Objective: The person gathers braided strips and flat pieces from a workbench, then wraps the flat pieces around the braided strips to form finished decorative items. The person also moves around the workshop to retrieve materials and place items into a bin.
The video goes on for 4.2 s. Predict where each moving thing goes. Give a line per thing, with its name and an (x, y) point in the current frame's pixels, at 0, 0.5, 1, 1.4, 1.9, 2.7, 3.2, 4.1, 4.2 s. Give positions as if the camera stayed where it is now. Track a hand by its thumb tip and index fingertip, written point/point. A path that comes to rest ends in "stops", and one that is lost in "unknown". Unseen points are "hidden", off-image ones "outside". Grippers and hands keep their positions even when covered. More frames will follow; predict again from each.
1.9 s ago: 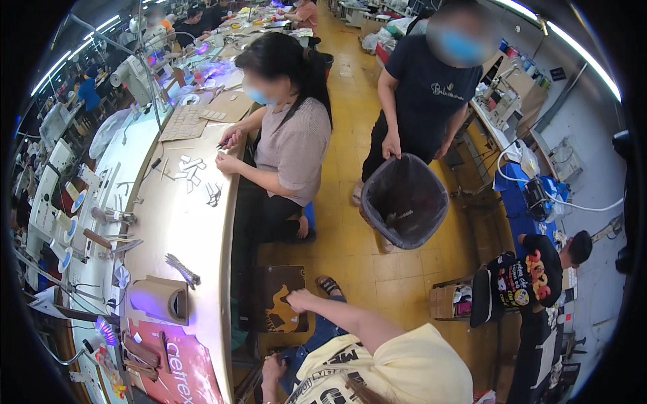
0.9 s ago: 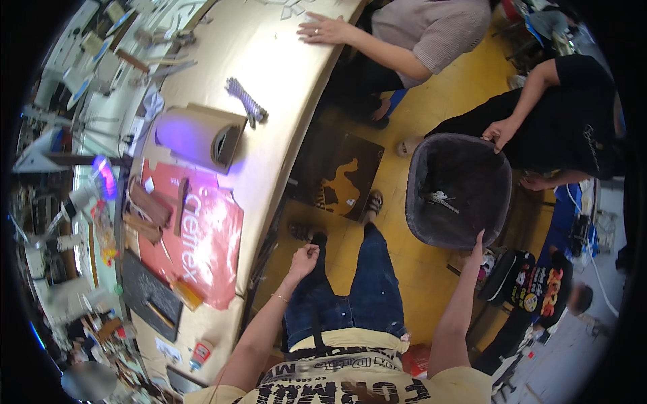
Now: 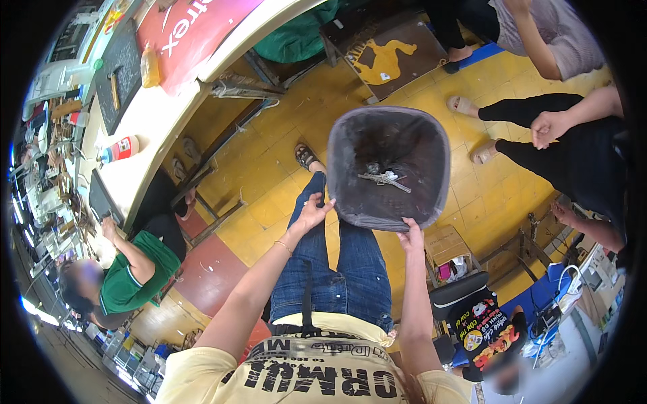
dark gray waste bin: (389, 169) (311, 138) (305, 115) (300, 128) (270, 133) stops
brown stool with yellow horse print: (389, 53) (389, 53) (389, 53) (389, 53) (389, 53) (389, 53) (389, 53) (400, 65) (401, 65)
left hand: (331, 201)/(316, 196) (287, 178)/(285, 176) (286, 209)/(285, 207) (277, 178)/(278, 177) (271, 233)/(272, 232) (338, 198)/(333, 198) (348, 118)/(342, 117) (363, 61)/(365, 68) (362, 63)/(364, 69)
right hand: (403, 218)/(406, 213) (355, 166)/(357, 162) (346, 142)/(349, 140) (346, 152)/(347, 150) (317, 154)/(321, 155) (400, 160)/(404, 162) (444, 165)/(442, 167) (400, 127)/(403, 124) (403, 127)/(406, 125)

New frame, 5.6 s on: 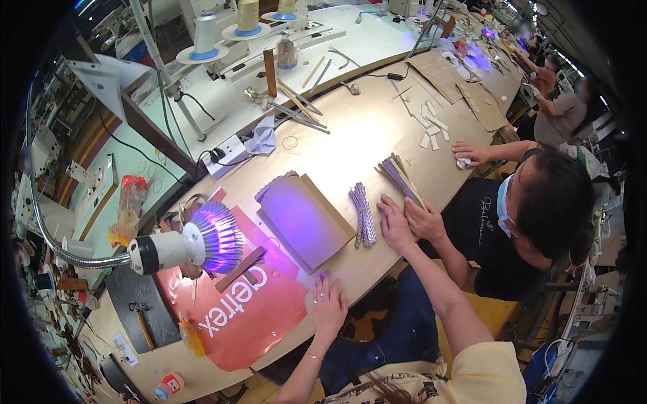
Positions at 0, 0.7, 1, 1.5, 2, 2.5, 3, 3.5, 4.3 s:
bundle of silver braided strips: (363, 214) (363, 214) (363, 215) (376, 283) (380, 272) (375, 238) (366, 229) (353, 240) (361, 255)
small white paper label: hidden hidden hidden (378, 279) (384, 272) (379, 244) (371, 238) (363, 248) (323, 165)
yellow rubber band: hidden (361, 207) (360, 205) (369, 271) (373, 263) (370, 235) (363, 232) (349, 245) (358, 254)
left hand: (342, 294)/(336, 279) (340, 295)/(332, 281) (336, 292)/(331, 280) (383, 281)/(369, 255) (384, 278)/(373, 256) (384, 249)/(376, 233) (375, 244)/(365, 228) (367, 255)/(359, 241) (375, 260)/(367, 245)
right hand: (384, 214)/(381, 205) (381, 212)/(384, 198) (361, 227)/(376, 196) (382, 287)/(399, 272) (387, 269)/(384, 258) (382, 241)/(382, 233) (373, 233)/(374, 226) (365, 234)/(365, 230) (357, 214)/(350, 200)

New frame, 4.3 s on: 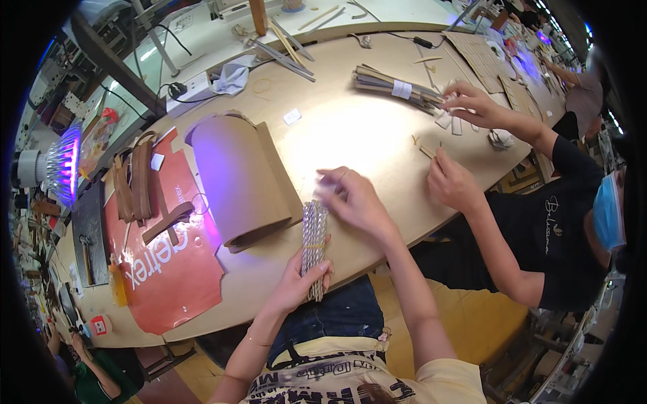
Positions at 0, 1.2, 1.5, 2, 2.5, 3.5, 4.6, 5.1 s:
bundle of silver braided strips: (314, 248) (296, 240) (324, 220) (304, 227) stops
bundle of gray and tan flat strips: (397, 89) (397, 89) (396, 87) (373, 112) (309, 210) (378, 217) (378, 221) (361, 229)
yellow rubber band: (314, 246) (296, 250) (299, 244) (304, 234) (309, 224) stops
single gray flat strip: hidden hidden hidden hidden hidden hidden (390, 215) (368, 212)
left hand: (327, 262)/(327, 237) (311, 257)/(303, 237) (327, 238)/(311, 207) (336, 240)/(317, 198) (327, 223)/(343, 210) (378, 248)/(366, 228) (370, 249)/(370, 250) (361, 261)/(372, 246)
right hand: (323, 191)/(318, 169) (346, 167)/(347, 148) (396, 96)/(409, 77) (403, 116)/(371, 135) (353, 215)/(350, 189) (383, 221)/(391, 206) (398, 200)/(397, 196) (378, 197)/(378, 190)

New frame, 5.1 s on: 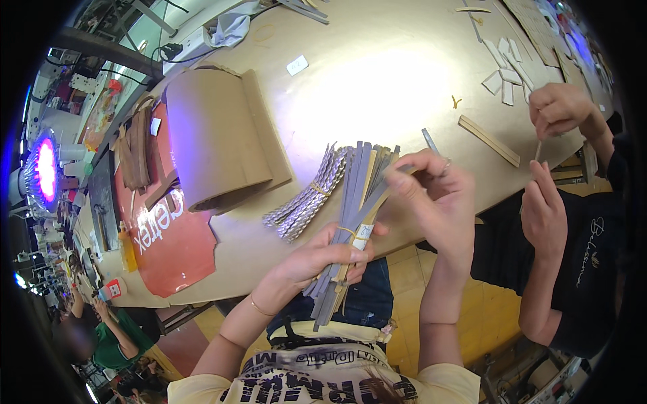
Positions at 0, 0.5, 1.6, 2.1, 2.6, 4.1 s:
bundle of silver braided strips: (311, 192) (311, 192) (311, 192) (311, 192) (311, 192) (341, 191)
bundle of gray and tan flat strips: (353, 230) (340, 233) (349, 184) (325, 195) (383, 37) (387, 34)
yellow rubber band: (318, 189) (318, 189) (318, 189) (318, 189) (318, 189) (340, 194)
single gray flat strip: (378, 194) (452, 167) (423, 231) (443, 237) (404, 223) (434, 201)
single tan flat strip: hidden (458, 189) (380, 136) stops
left hand: (363, 256)/(384, 234) (328, 262)/(383, 231) (365, 185)/(385, 187) (304, 159)/(365, 168) (417, 28)/(394, 39) (312, 223)/(302, 199)
right hand: (393, 176)/(395, 165) (486, 120)/(477, 123) (438, 123)/(430, 121) (380, 213)/(392, 189) (407, 177)/(412, 159) (334, 228)/(335, 224)

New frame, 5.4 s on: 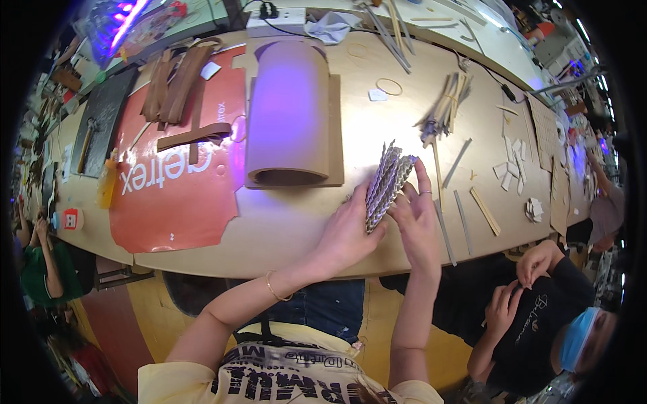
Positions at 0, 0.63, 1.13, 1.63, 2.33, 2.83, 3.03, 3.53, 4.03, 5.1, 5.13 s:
bundle of silver braided strips: (385, 186) (399, 154) (392, 135) stops
single silver braided strip: hidden hidden hidden hidden (417, 146) (349, 215) (340, 212) (293, 159) (255, 121) (359, 233) (358, 232)
left hand: (381, 221)/(366, 177) (403, 206)/(380, 146) outside unknown
right hand: (395, 189)/(417, 159) (398, 140)/(412, 122) (388, 119)/(414, 95) (438, 184)/(447, 176) (412, 173)/(413, 171) (387, 247)/(384, 235) (383, 249)/(381, 235) (346, 198)/(347, 179) (316, 155)/(302, 138) (396, 250)/(398, 239) (394, 249)/(398, 238)

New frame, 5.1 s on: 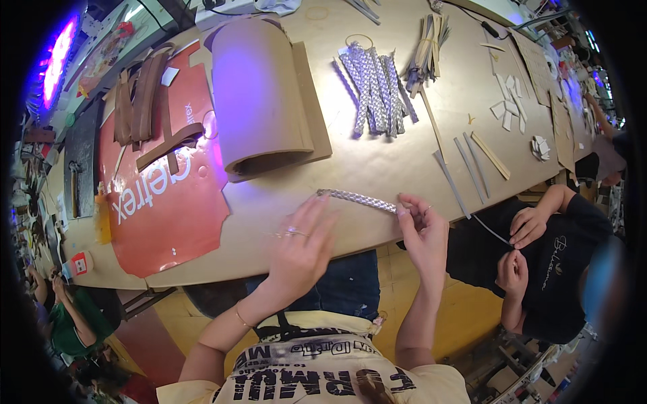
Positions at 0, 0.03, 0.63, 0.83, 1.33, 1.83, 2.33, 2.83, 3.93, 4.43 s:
single silver braided strip: (360, 199) (359, 198) (340, 198) (334, 197) (332, 196) (332, 196) (338, 195) (326, 208) (333, 207) (321, 208)
single gray flat strip: (452, 184) (452, 184) (452, 184) (444, 163) (437, 212) (372, 236) (339, 229) (323, 208) (331, 210) (322, 206)
curved brown cardboard form: (266, 96) (266, 96) (266, 96) (266, 96) (266, 96) (266, 96) (266, 96) (266, 96) (253, 62) (258, 82)
left hand: (328, 236)/(327, 205) (334, 240)/(335, 208) (332, 240)/(320, 195) (325, 238)/(311, 195) (337, 240)/(333, 215) (358, 233)/(363, 221) (326, 235)/(322, 204) (328, 250)/(322, 215) (285, 129)/(270, 82) (296, 227)/(298, 200)
right hand: (403, 209)/(404, 197) (402, 208)/(403, 196) (437, 193)/(445, 188) (444, 177)/(451, 167) (439, 200)/(447, 172) (382, 236)/(366, 212) (352, 233)/(348, 227) (339, 207)/(341, 211) (327, 204)/(331, 207) (329, 204)/(334, 209)

